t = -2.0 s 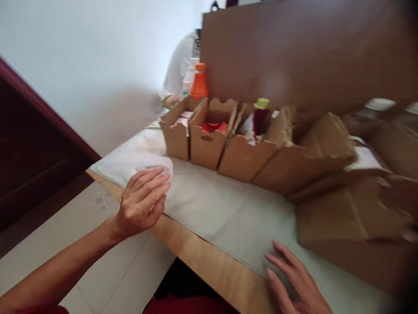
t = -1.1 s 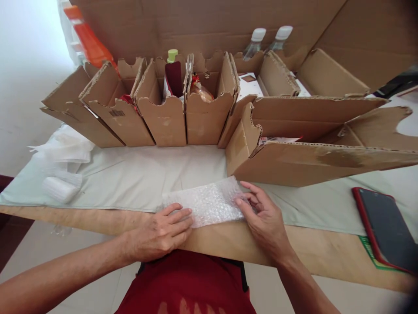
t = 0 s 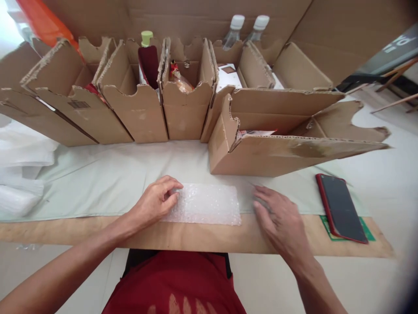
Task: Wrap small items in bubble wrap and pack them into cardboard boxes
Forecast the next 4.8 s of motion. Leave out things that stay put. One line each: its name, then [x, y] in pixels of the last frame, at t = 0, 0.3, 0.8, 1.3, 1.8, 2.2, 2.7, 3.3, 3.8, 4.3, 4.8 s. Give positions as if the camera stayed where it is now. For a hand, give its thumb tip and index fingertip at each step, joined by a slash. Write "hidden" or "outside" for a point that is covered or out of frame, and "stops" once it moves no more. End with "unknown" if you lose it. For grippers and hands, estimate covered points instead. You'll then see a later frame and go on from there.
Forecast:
short bubble wrap sheet: [201, 204] [199, 207] [191, 198] [182, 198] [190, 199] [190, 199] [188, 201] [191, 197] [192, 200] [194, 194] [188, 184]
left hand: [175, 191]/[183, 190] [168, 187]/[171, 188] [156, 214]/[169, 214] [165, 187]/[171, 189] [161, 186]/[166, 181] [160, 188]/[161, 195] [160, 195]/[162, 183] [186, 161]/[199, 139] [161, 222]/[180, 210] [178, 217]/[189, 212] [175, 204]/[179, 185]
right hand: [256, 202]/[250, 194] [232, 192]/[231, 194] [250, 223]/[238, 222] [190, 210]/[182, 199] [220, 191]/[219, 185] [225, 196]/[223, 199] [219, 194]/[219, 195] [205, 239]/[210, 207] [211, 231]/[204, 217] [224, 229]/[213, 211] [200, 211]/[189, 203]

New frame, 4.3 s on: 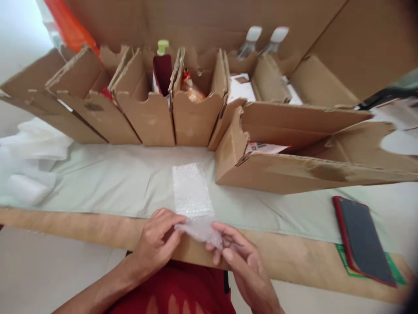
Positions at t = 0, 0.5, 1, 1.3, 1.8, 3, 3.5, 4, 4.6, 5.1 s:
short bubble wrap sheet: [195, 205] [190, 193] [186, 199] [186, 196] [183, 201] [273, 255] [335, 143] [296, 150] [297, 154] [253, 146]
cardboard box with red snack packets: [307, 152] [307, 152] [307, 152] [307, 152] [307, 152] [307, 152] [296, 169] [299, 161] [284, 162] [234, 150]
left hand: [176, 228]/[188, 224] [175, 213]/[180, 193] [173, 215]/[181, 206] [175, 213]/[180, 204] [172, 200]/[175, 191] [253, 172]/[270, 161] [240, 186]/[263, 190] [245, 180]/[268, 174] [256, 177]/[227, 136] [196, 181]/[185, 162]
right hand: [223, 247]/[213, 225] [200, 223]/[189, 213] [200, 213]/[192, 205] [197, 216]/[188, 212] [192, 211]/[186, 205] [301, 260]/[291, 245] [359, 143]/[346, 141] [312, 150]/[295, 142] [321, 185]/[307, 170] [273, 198]/[270, 177]

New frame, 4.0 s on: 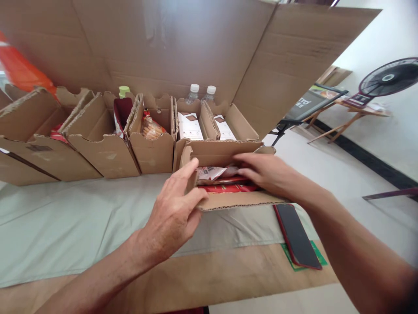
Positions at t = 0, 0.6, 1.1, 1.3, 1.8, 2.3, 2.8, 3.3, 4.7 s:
short bubble wrap sheet: [234, 169] [233, 173] [195, 175] [226, 203] [215, 194] hidden hidden hidden hidden
cardboard box with red snack packets: [234, 179] [229, 178] [187, 172] [231, 206] [210, 202] [276, 194] [277, 174] [261, 145] [251, 137]
cardboard box with white carton: [231, 125] [231, 125] [231, 125] [231, 125] [231, 125] [231, 125] [231, 125] [231, 125] [275, 222]
left hand: [193, 202]/[207, 195] [205, 196]/[183, 162] [146, 212]/[142, 192] [174, 251]/[158, 197] [179, 247]/[158, 209] [253, 313]/[262, 273] [203, 243]/[214, 236] [200, 248]/[213, 239] [212, 203]/[204, 169]
right hand: [241, 169]/[231, 163] [249, 196]/[243, 184] [210, 215]/[212, 196] [241, 243]/[242, 234] [238, 226]/[237, 211] [289, 220]/[287, 212] [272, 200]/[270, 190] [259, 168]/[256, 159] [290, 289]/[302, 262]

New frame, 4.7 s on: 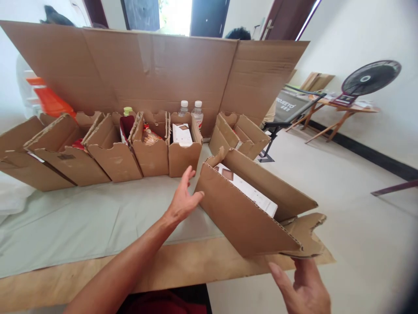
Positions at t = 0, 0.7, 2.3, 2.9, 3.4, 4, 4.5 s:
long bubble wrap strip: outside outside [6, 243] [127, 219] [145, 240] [139, 227] [153, 224]
cardboard box with white carton: [255, 205] [158, 176] [154, 168] stops
left hand: [202, 193]/[195, 167] [130, 196]/[128, 185] outside [72, 239]/[70, 219] [99, 237]/[110, 236] [94, 224]/[98, 210] [120, 221]/[121, 221]
right hand: [270, 259]/[282, 238] [183, 196]/[187, 182] [134, 254]/[137, 226] [146, 228]/[142, 225] [192, 225]/[186, 226] [190, 209]/[194, 197] [161, 234]/[153, 225]

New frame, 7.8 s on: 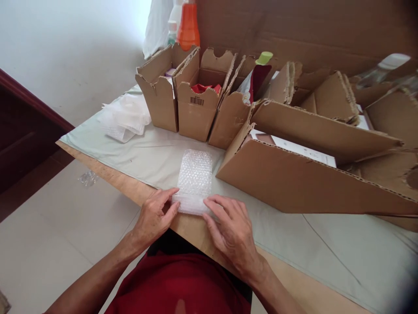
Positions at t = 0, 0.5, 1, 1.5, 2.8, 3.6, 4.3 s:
long bubble wrap strip: [195, 183] [193, 187] [193, 191] [190, 183] hidden [377, 186] [371, 186]
left hand: [175, 201]/[179, 191] [175, 205]/[181, 192] [179, 206]/[184, 191] [174, 190]/[175, 182] [274, 161]/[298, 144] [270, 158]/[281, 157] [238, 162]/[235, 128]
right hand: [206, 210]/[200, 202] [202, 209]/[196, 200] [201, 207]/[192, 201] [198, 195]/[193, 189] unknown

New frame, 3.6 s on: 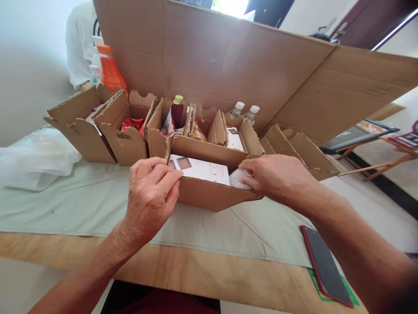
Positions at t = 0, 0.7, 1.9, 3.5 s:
long bubble wrap strip: [240, 179] [237, 180] [210, 194] hidden
cardboard box with white carton: [209, 174] [207, 176] [167, 189] hidden
left hand: [175, 178]/[183, 176] [161, 184]/[152, 157] [136, 224]/[126, 200] [275, 302]/[301, 263]
right hand: [249, 176]/[251, 182] [270, 195]/[267, 186] [207, 220]/[205, 198] unknown

